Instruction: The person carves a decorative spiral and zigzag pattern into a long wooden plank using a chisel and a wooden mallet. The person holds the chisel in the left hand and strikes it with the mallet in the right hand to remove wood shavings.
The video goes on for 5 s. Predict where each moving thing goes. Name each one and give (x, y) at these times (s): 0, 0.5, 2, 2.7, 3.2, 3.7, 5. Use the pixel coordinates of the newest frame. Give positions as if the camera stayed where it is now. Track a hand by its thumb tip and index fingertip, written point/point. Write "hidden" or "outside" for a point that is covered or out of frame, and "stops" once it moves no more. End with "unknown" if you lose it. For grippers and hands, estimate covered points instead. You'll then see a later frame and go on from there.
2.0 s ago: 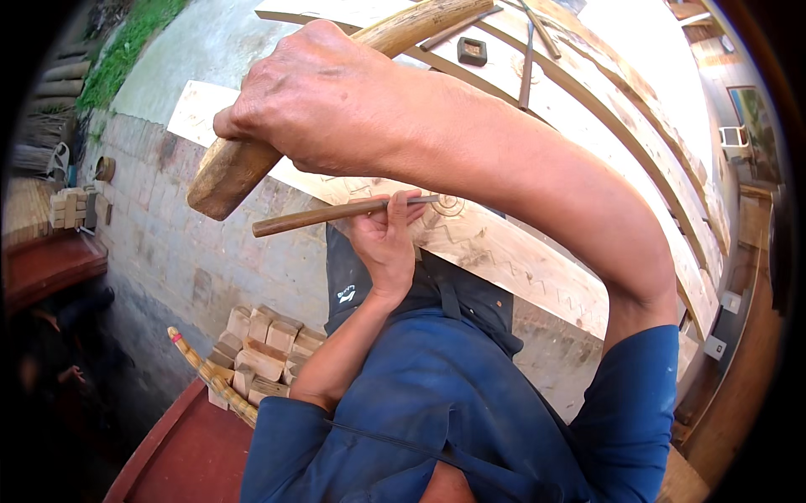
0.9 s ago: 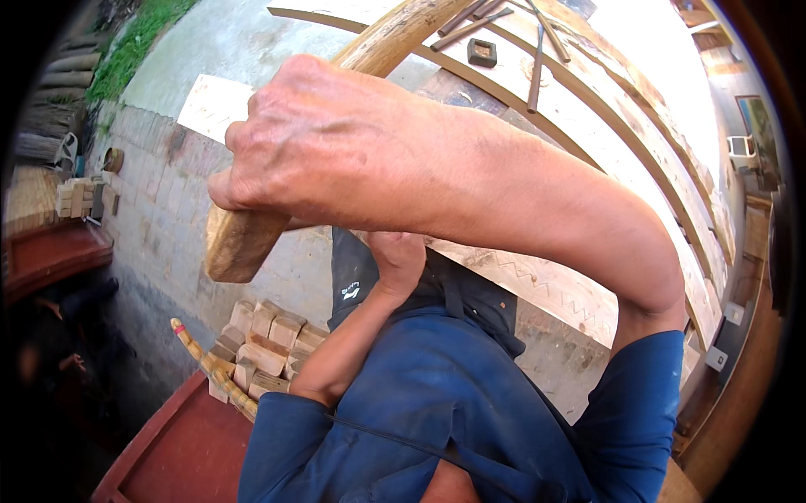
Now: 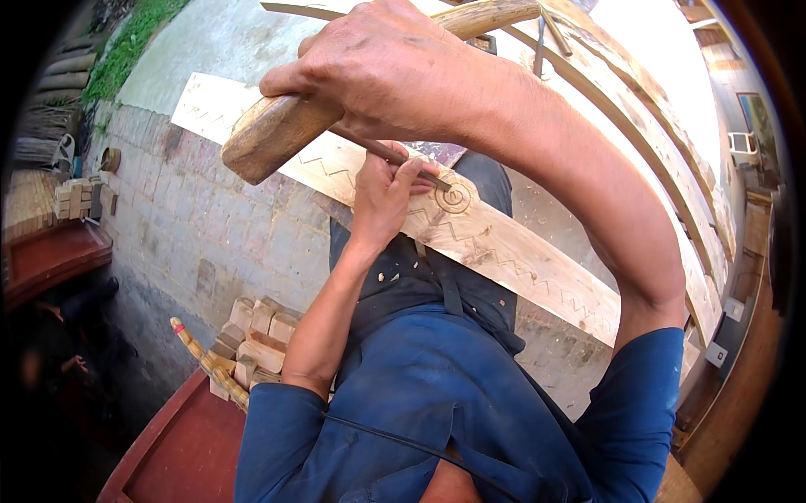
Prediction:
wooden mallet: (330, 98) (322, 8) (434, 10) hidden hidden (530, 31) (566, 39)
narrow chisel with brown wooden handle: (384, 152) (389, 116) (421, 98) (433, 102) (444, 115) (464, 98) (462, 106)
left hand: (416, 157)/(409, 156) (433, 150)/(424, 144) (443, 138)/(441, 130) (449, 140)/(447, 133) (456, 148)/(461, 143) (470, 138)/(473, 133) (467, 145)/(470, 141)
right hand: (326, 107)/(304, 86) outside (466, 26)/outside (460, 10)/outside (491, 14)/outside (519, 45)/(512, 6) (561, 48)/(562, 21)

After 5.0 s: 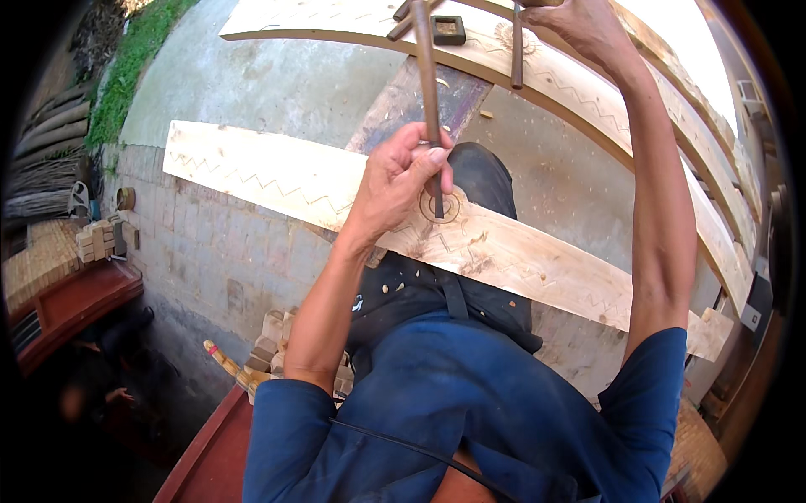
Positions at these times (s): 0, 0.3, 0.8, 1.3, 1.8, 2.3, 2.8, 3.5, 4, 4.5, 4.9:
wooden mallet: (539, 3) (494, 5) (417, 5) (335, 19) (492, 3) (574, 202) (542, 195) (531, 193) (549, 61) hidden (445, 162)
narrow chisel with brown wooden handle: (431, 107) (376, 114) (385, 110) (386, 113) (365, 131) (330, 143) (337, 170) (339, 180) (384, 170) (427, 176) (432, 205)
left hand: (443, 151)/(448, 143) (413, 147)/(410, 140) (420, 150)/(418, 145) (420, 152)/(419, 148) (393, 167)/(399, 159) (381, 188)/(377, 175) (401, 185)/(394, 176) (405, 187)/(398, 184) (435, 189)/(418, 182) (452, 195)/(430, 196) (458, 202)/(432, 177)
right hand: (534, 14)/outside (495, 19)/outside outside outside (468, 20)/outside (555, 215)/(567, 190) (525, 216)/(542, 186) (516, 217)/(535, 183) (513, 124)/(565, 4) unknown

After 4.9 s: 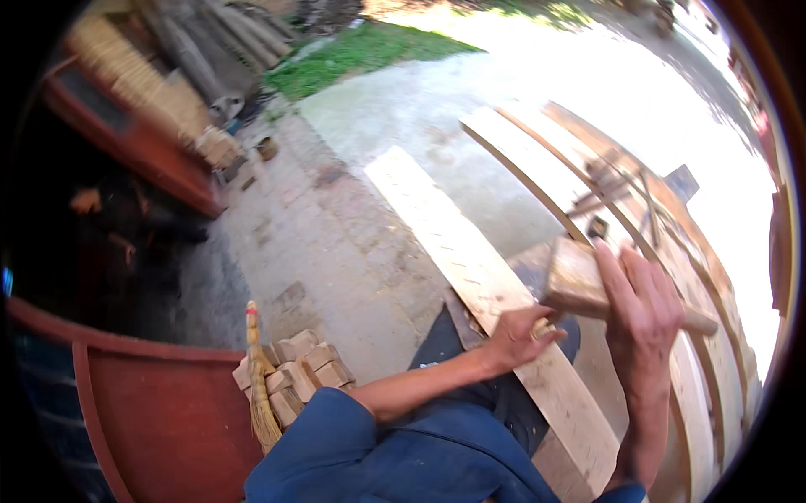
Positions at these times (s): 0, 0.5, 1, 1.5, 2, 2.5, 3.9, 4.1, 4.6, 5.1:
wooden mallet: (602, 287) (620, 291) (599, 360) (570, 376) (590, 359) (595, 352) (580, 379) (582, 378) (582, 377) (630, 341)
narrow chisel with brown wooden handle: (542, 327) (583, 298) (564, 197) (604, 182) (574, 237) (507, 258) (511, 278) (513, 279) (514, 280) (579, 285)
left hand: (557, 333)/(552, 311) (608, 294)/(592, 300) (587, 191)/(572, 191) (634, 194)/(608, 206) (611, 246)/(563, 245) (544, 266)/(499, 268) (510, 248)/(510, 289) (513, 248)/(511, 289) (521, 251)/(513, 291) (602, 290)/(576, 311)
right hand: (618, 287)/(608, 247) (645, 288)/(640, 246) (586, 359)/(590, 350) (559, 380)/(570, 375) (566, 362)/(576, 351) (568, 354)/(576, 346) (566, 382)/(574, 380) (567, 381)/(574, 379) (566, 381)/(574, 377) (610, 354)/(634, 336)

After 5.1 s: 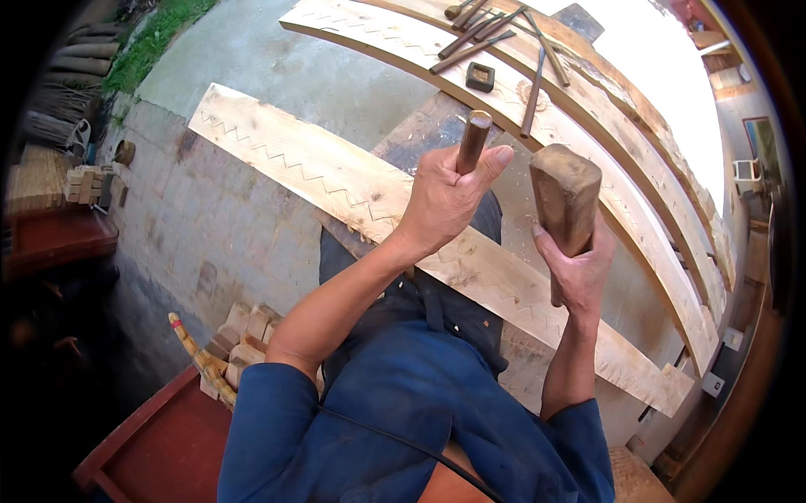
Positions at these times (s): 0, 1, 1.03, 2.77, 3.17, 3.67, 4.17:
wooden mallet: (565, 207) (582, 163) (571, 163) hidden (611, 145) (543, 196) (493, 230)
narrow chisel with brown wooden handle: (469, 153) (447, 171) (449, 171) (514, 183) (514, 181) (513, 191) (395, 197)
left hand: (504, 152)/(475, 188) (481, 161)/(455, 206) (486, 162)/(457, 205) (547, 188)/(510, 188) (545, 187)/(513, 190) (542, 196)/(508, 200) (405, 160)/(406, 208)
right hand: (542, 229)/(569, 200) (591, 180)/(607, 110) (587, 179)/(601, 109) unknown

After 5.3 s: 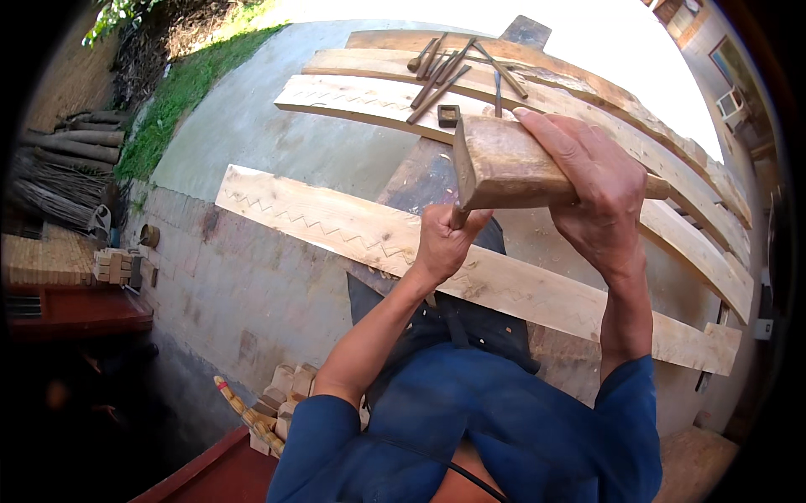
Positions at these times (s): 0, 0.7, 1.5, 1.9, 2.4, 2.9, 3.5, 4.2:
wooden mallet: (535, 166) (553, 197) (588, 121) (553, 176) (585, 290) (574, 294) (580, 295) (582, 295)
narrow chisel with brown wooden handle: (457, 219) (390, 212) (441, 219) (370, 206) (338, 217) (340, 251) (432, 185) (475, 116)
left hand: (486, 206)/(475, 225) (410, 179)/(413, 219) (481, 213)/(457, 236) (369, 166)/(380, 208) (356, 207)/(348, 204) (351, 250)/(347, 233) (436, 212)/(458, 191) (469, 129)/(480, 124)
right hand: (551, 173)/(541, 111) (557, 211)/(555, 155) (550, 162)/(563, 99) (547, 197)/(558, 143) (574, 302)/(599, 270) (573, 307)/(594, 278) (540, 268)/(546, 252) (544, 273)/(547, 259)

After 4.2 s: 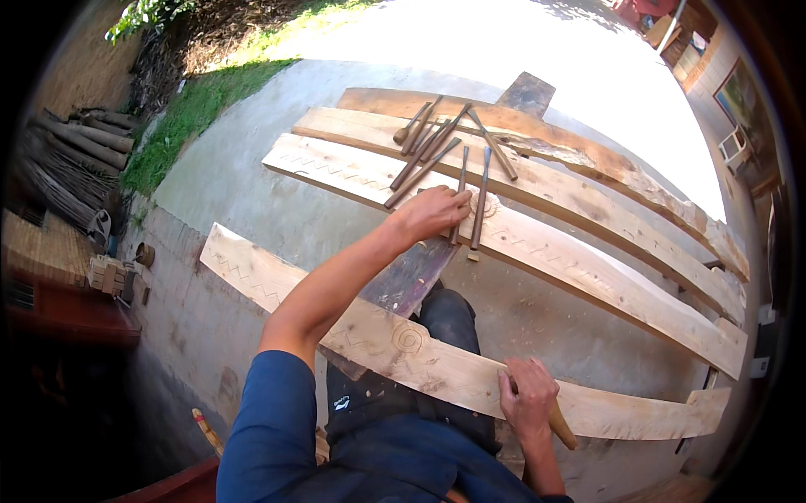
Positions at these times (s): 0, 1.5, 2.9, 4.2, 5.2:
wooden mallet: (539, 400) (526, 399) (550, 384) (410, 205) (452, 183)
narrow chisel with brown wooden handle: (460, 195) (433, 209) stops
wide chisel with dark reddish handle: (481, 199) (249, 301) (324, 284) (365, 252) (375, 246)
left hand: (450, 213)/(462, 208) (249, 305)/(242, 277) (345, 290)/(343, 284) (383, 270)/(384, 261) (389, 270)/(389, 261)
right hand: (506, 372)/(510, 360) (404, 397)/(402, 381) (543, 394)/(571, 363) (416, 221)/(414, 194) (384, 162)/(366, 146)

